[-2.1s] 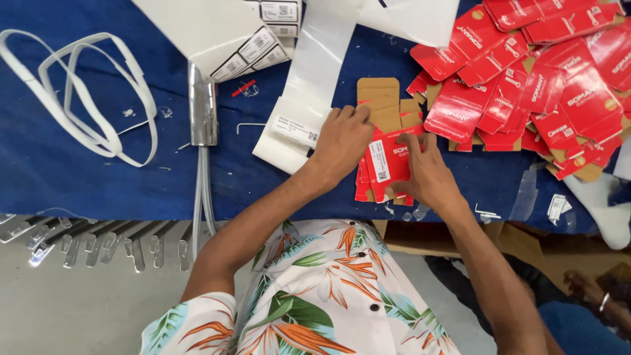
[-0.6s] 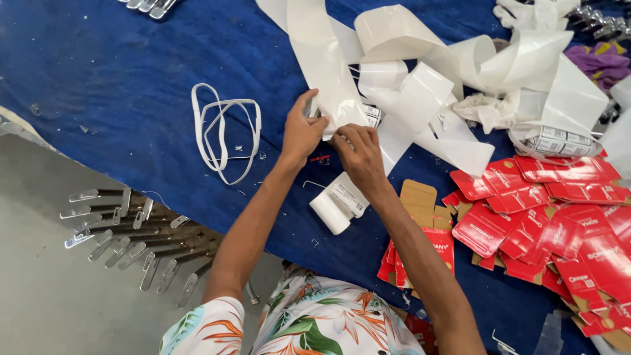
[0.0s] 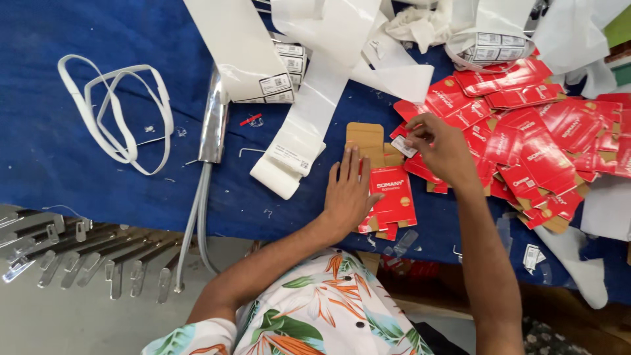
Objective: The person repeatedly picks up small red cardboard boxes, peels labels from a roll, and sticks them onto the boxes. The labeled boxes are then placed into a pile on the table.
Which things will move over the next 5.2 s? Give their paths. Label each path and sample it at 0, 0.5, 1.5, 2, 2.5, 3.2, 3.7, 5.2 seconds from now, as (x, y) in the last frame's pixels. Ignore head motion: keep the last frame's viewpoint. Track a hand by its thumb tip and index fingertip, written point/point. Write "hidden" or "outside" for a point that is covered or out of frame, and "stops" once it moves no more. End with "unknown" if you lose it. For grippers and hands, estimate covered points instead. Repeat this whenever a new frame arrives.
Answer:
flat red cardboard box: (384, 182) (384, 182) (442, 230) hidden hidden hidden hidden hidden
barcode label roll with backing strip: (258, 65) (258, 65) (258, 65) (258, 65) (258, 65) (264, 84) (272, 94) (236, 55)
white label roll: (278, 176) (278, 176) (278, 176) (278, 176) (296, 172) (281, 175) stops
small barcode label: (403, 146) (359, 160) (445, 200) hidden hidden hidden hidden hidden
long white label: (291, 158) (291, 158) (291, 158) (299, 157) (307, 156) (305, 152) (370, 182) (359, 178)
small barcode label: hidden hidden hidden hidden hidden hidden (287, 104) (259, 87)
left hand: (382, 195)/(367, 157) (375, 193)/(371, 177) (423, 215)/(436, 203) (331, 138)/(326, 127) (301, 140)/(292, 137) (297, 107)/(292, 129) (355, 157)/(356, 141) (245, 77)/(207, 34)
right hand: (407, 139)/(412, 125) (361, 154)/(358, 142) (461, 237)/(476, 221) (497, 305)/(503, 313) (364, 176)/(365, 169) (305, 160)/(308, 157) (382, 165)/(381, 168) (265, 86)/(279, 74)

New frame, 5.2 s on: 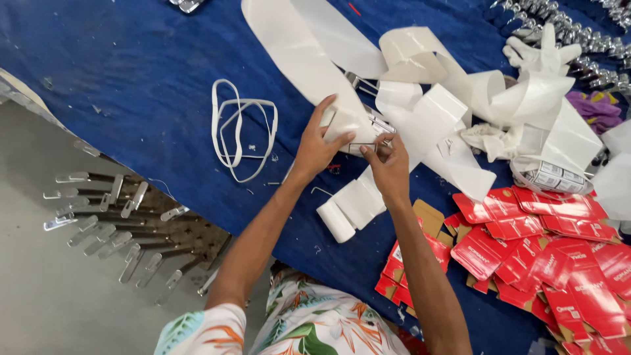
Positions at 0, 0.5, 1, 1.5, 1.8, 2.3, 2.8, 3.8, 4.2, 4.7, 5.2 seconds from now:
flat red cardboard box: (424, 250) (424, 250) (424, 250) (424, 250) (424, 250) (424, 250) outside hidden hidden hidden hidden
barcode label roll with backing strip: (350, 118) (357, 123) (363, 144) stops
white label roll: (339, 219) (339, 219) (339, 219) (339, 219) (339, 219) (339, 219) (339, 219) (339, 219) (371, 232) (383, 242) (383, 242)
long white label: (398, 253) (398, 253) (398, 253) (398, 253) (398, 253) (398, 253) outside hidden hidden hidden hidden
small barcode label: (363, 148) (364, 152) (469, 227) (445, 213) (428, 215) (438, 223) outside hidden hidden hidden hidden
left hand: (352, 137)/(334, 98) (354, 123)/(351, 90) (432, 247)/(434, 213) (435, 255)/(433, 214) (432, 248)/(430, 231) (427, 229)/(433, 225) (509, 328)/(524, 318) (353, 198)/(343, 181) (370, 223)/(357, 211) (390, 197)/(385, 193) (521, 248)/(520, 220)
right hand: (360, 147)/(373, 141) (365, 161)/(360, 151) (465, 230)/(482, 212) (442, 214)/(447, 199) (427, 214)/(445, 202) (453, 224)/(450, 203) outside (385, 281)/(392, 266) (384, 229)/(393, 213) (503, 264)/(520, 262) (540, 281)/(559, 287)

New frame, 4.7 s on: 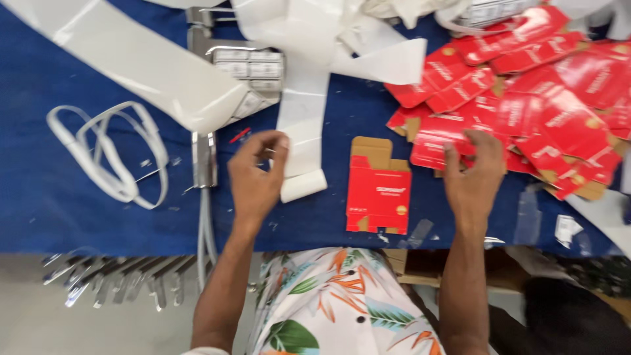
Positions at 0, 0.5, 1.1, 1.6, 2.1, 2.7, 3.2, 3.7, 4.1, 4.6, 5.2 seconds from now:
stack of flat red boxes: hidden hidden (485, 54) (457, 123) (419, 175) (443, 186) (426, 201) (424, 198) (403, 188) (407, 192) (423, 188)
left hand: (288, 142)/(285, 138) (469, 116)/(459, 84) (435, 89)/(445, 73) (377, 143)/(366, 113) (402, 189)/(394, 160) (404, 179)/(401, 164) (398, 191)/(390, 174) (391, 187)/(387, 171) (365, 180)/(362, 168) (368, 184)/(366, 171) (402, 211)/(390, 185)
right hand: (450, 147)/(467, 135) (500, 141)/(524, 137) (526, 52)/(515, 35) (524, 140)/(577, 112) (442, 204)/(461, 184) (488, 214)/(505, 203) (473, 226)/(479, 209) (595, 351)/(565, 328) (564, 325)/(546, 309) (539, 286)/(523, 274) (449, 222)/(460, 211)

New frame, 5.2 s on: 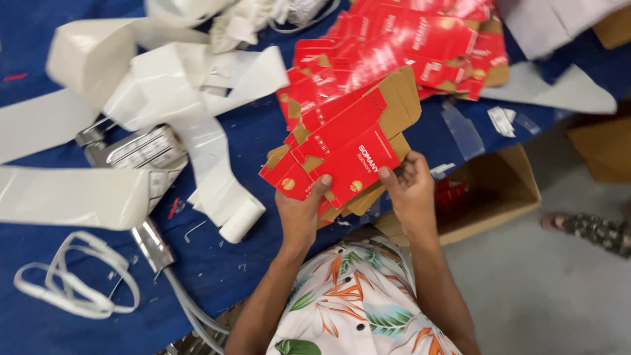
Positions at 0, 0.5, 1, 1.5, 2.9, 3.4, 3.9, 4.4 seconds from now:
stack of flat red boxes: (343, 148) (394, 155) (333, 171) (300, 168) (331, 166) (306, 180) (287, 177) (286, 180)
left hand: (328, 178)/(313, 160) (354, 187)/(350, 175) (317, 167)/(319, 158) (289, 149)/(279, 132) (314, 157)/(316, 146) (274, 186)/(266, 175) (278, 185)/(256, 175) (279, 182)/(249, 171)
right hand: (383, 167)/(394, 152) (439, 171)/(438, 155) (472, 152)/(469, 126) (404, 123)/(398, 101) (355, 162)/(357, 145) (318, 167)/(329, 150) (293, 163)/(319, 139) (286, 113)/(325, 77)

